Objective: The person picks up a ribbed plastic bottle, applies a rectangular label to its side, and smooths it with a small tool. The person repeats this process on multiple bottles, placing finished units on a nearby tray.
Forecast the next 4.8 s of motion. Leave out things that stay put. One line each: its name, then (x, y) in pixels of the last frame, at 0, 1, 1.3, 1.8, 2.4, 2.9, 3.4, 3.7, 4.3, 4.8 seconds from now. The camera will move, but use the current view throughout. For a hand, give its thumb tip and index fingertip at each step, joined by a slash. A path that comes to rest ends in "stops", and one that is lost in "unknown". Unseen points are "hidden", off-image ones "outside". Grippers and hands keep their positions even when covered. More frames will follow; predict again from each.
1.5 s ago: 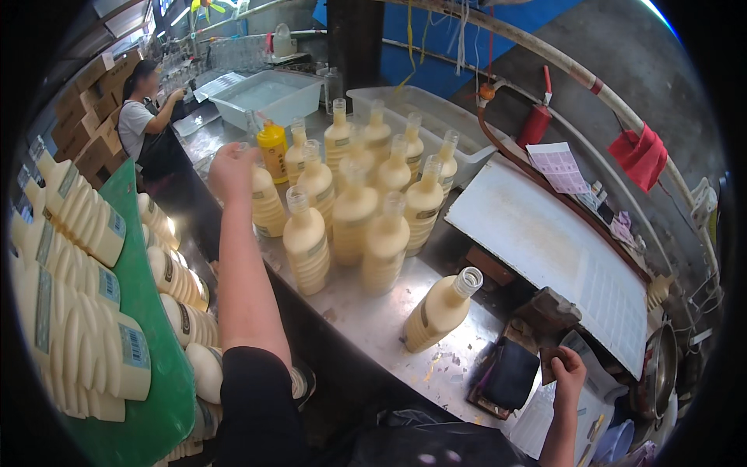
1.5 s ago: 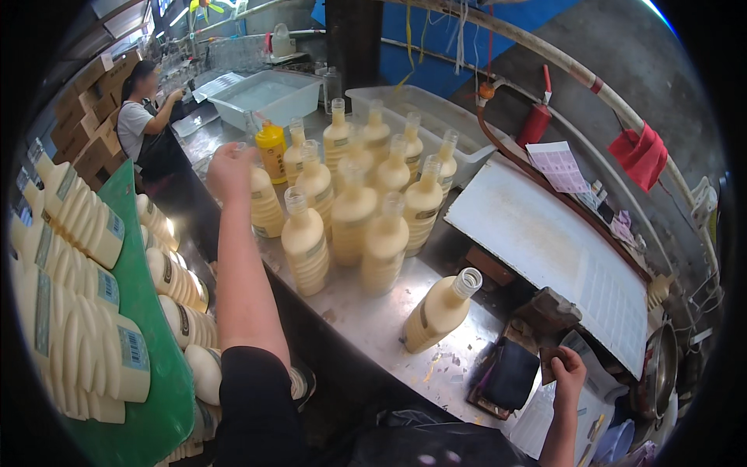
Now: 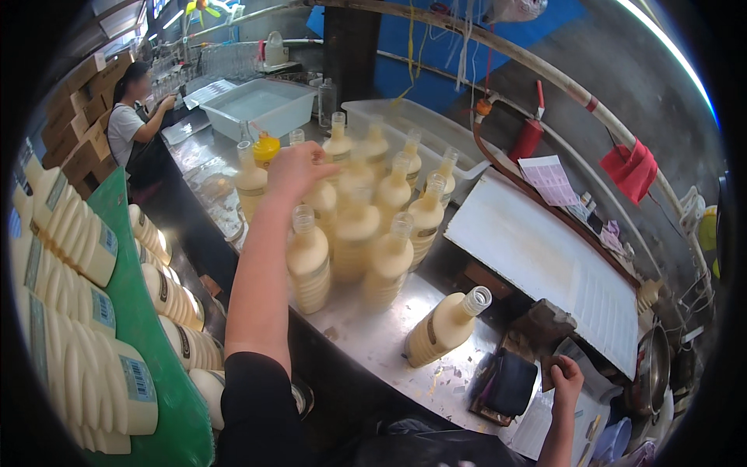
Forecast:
cream ribbed bottle: (308, 265) (308, 265) (308, 265) (305, 262) (290, 256) (278, 255) stops
cream ribbed bottle: (442, 329) (442, 329) (442, 329) (442, 329) (442, 329) (442, 329) (442, 329) (442, 329) (442, 329) (406, 322)
left hand: (336, 169)/(318, 156) (299, 148)/(285, 138) (295, 147)/(296, 148) (306, 220)/(298, 197) (281, 188)/(266, 155) (373, 204)/(364, 178) (415, 227)/(407, 195) (414, 236)/(411, 209) (473, 282)/(455, 233) (406, 293)/(395, 267)

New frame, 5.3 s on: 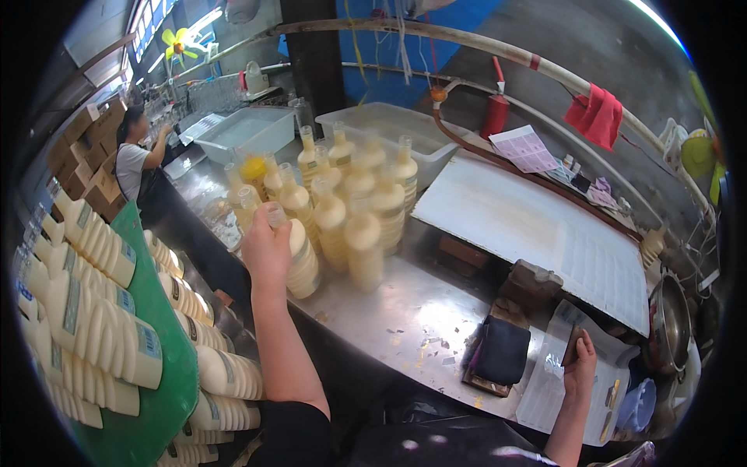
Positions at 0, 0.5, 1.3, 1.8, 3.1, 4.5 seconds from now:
brown scraper card: (572, 347) (579, 364) hidden hidden hidden (638, 421)
cream ribbed bottle: hidden hidden hidden hidden (521, 315) (502, 321)
left hand: (287, 225)/(272, 209) (272, 216)/(247, 197) (610, 296)/(607, 283) (621, 298)/(626, 292) (519, 325)/(506, 285) (489, 331)/(487, 291)
right hand: (579, 340)/(582, 329) (589, 359)/(591, 348) unknown

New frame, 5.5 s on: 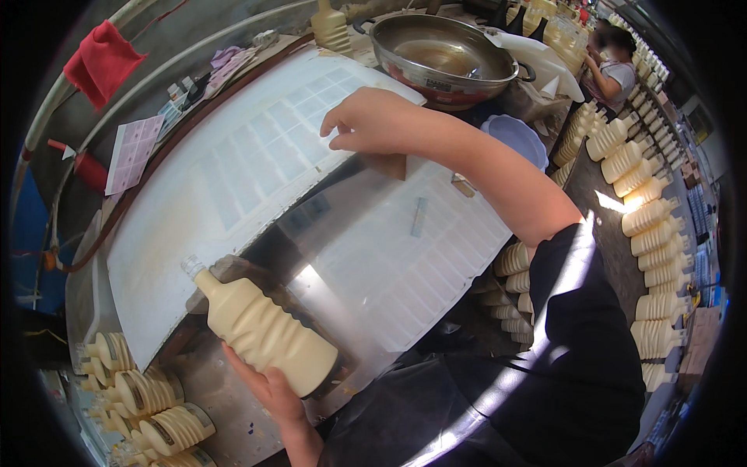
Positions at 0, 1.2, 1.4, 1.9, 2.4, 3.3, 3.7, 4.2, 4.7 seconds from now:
brown scraper card: (389, 166) (342, 205) (336, 206) (319, 208) (327, 200) (341, 186) (413, 59) (518, 60) (479, 86)
cream ribbed bottle: (268, 333) (286, 322) (286, 321) (290, 318) (289, 317) (286, 323) (277, 325) (259, 326) (256, 337)
white paper cover sheet: (286, 146) (286, 146) (286, 146) (286, 146) (286, 146) (321, 105) (365, 32) (456, 9) (536, 60)
left hand: (266, 366)/(228, 340) (279, 367)/(237, 337) (280, 366)/(237, 337) (281, 363)/(238, 336) (282, 362)/(237, 336) (280, 365)/(236, 338) (279, 362)/(231, 337) (266, 358)/(225, 336) (263, 366)/(222, 344)
right hand: (338, 144)/(330, 134) (312, 184)/(308, 185) (293, 201)/(292, 201) (282, 186)/(282, 186) (268, 205)/(274, 202) (307, 157)/(317, 140) (410, 13)/(397, 2) (522, 28)/(520, 16) (460, 53)/(456, 65)

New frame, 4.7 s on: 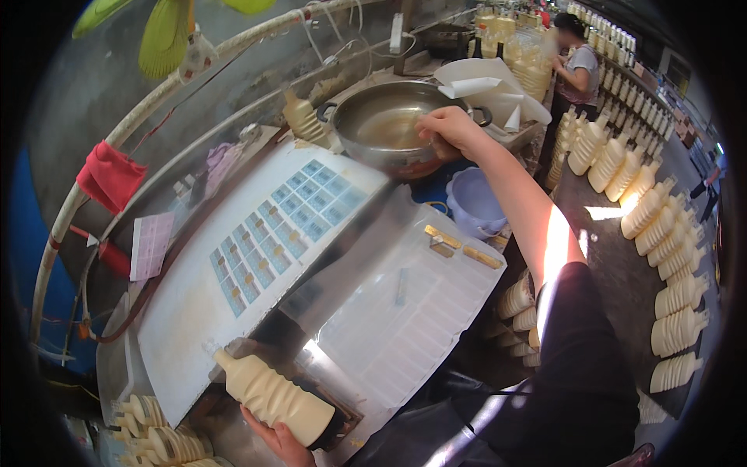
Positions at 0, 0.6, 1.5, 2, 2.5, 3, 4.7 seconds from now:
brown scraper card: (444, 147) (451, 114) (465, 309) (490, 342) (497, 325) (427, 352) (308, 382)
narrow grey-blue label strip: (402, 287) (402, 287) (402, 287) (442, 305) (459, 308) (374, 344) (251, 377)
left hand: (276, 420)/(243, 403) (278, 426)/(248, 403) (291, 411)/(251, 393) (281, 416)/(242, 399) (270, 411)/(240, 394) (277, 400)/(255, 381) (242, 386)/(238, 377)
right hand: (418, 120)/(419, 132) (413, 94)/(423, 106) (443, 281)/(424, 271) (472, 309)/(460, 294) (479, 297)/(490, 311) (389, 329)/(395, 326) (268, 358)/(274, 357)

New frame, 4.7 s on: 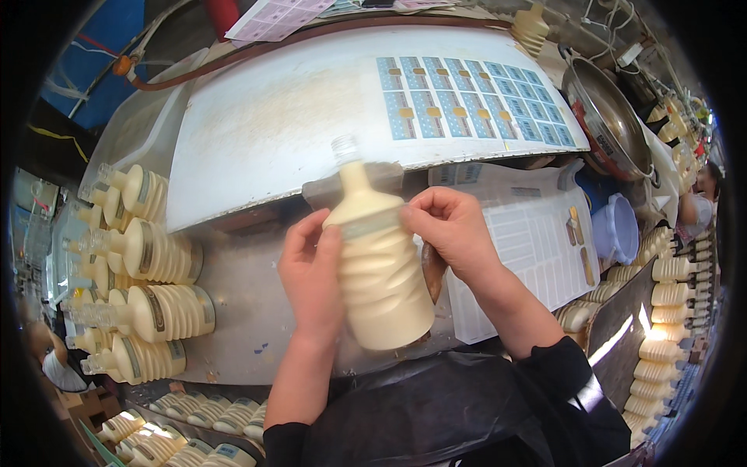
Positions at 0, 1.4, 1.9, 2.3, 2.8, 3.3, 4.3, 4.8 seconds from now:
brown scraper card: (433, 271) (432, 265) (439, 291) (437, 290) (452, 261) (438, 263) stops
left hand: (333, 227)/(328, 212) (331, 231)/(321, 211) (347, 261)/(335, 219) (351, 263)/(331, 220) (374, 258)/(333, 220) (336, 225)/(334, 211) (331, 227)/(326, 212) (335, 232)/(326, 214)
right hand: (402, 213)/(405, 215) (395, 206)/(389, 203) (406, 225)/(389, 209) (408, 224)/(391, 208) (417, 197)/(394, 204) (400, 205)/(388, 201) (395, 206)/(382, 201) (395, 209)/(382, 203)

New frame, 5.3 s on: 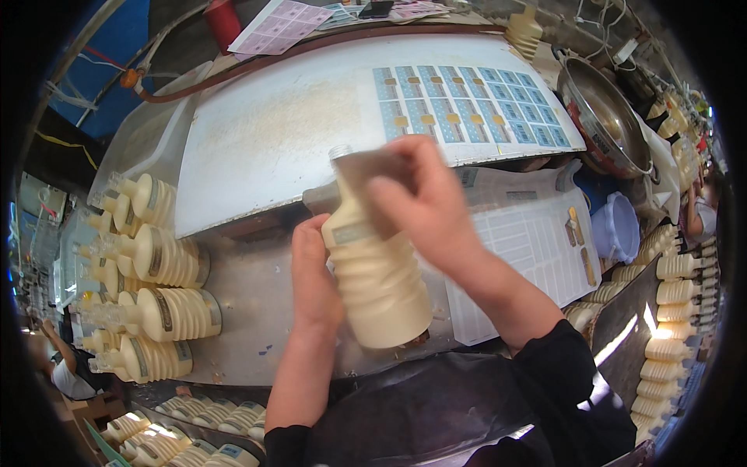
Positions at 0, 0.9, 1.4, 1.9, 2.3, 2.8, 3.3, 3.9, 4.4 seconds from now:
brown scraper card: (371, 184) (320, 186) (362, 191) (407, 185) (397, 187) (398, 183) (399, 178) (517, 195) (505, 271)
cream ribbed bottle: (376, 271) (397, 326) (385, 277) (379, 270) (380, 269) (395, 313) (382, 269) (368, 269) (372, 265)
narrow grey-blue label strip: (350, 233) (359, 230) (363, 228) (370, 229) (367, 228) (368, 227) (369, 226) (345, 230) (358, 221)
blue barcode label: (522, 133) (522, 133) (522, 133) (522, 133) (522, 133) (522, 133) (522, 133) (522, 132) (473, 215)
left hand: (313, 229)/(327, 217) (388, 256)/(336, 216) (381, 247)/(333, 217) (329, 229)/(335, 217) (331, 231)/(335, 217) (332, 223)/(345, 208) (333, 232)/(336, 217) (349, 297)/(321, 264) (367, 308)/(324, 269)
right hand: (381, 181)/(381, 156) (344, 207)/(335, 169) (376, 192)/(367, 156) (415, 188)/(415, 157) (410, 185)/(408, 152) (314, 196)/(321, 186) (413, 189)/(412, 157) (526, 157)/(521, 140) (490, 224)/(483, 216)

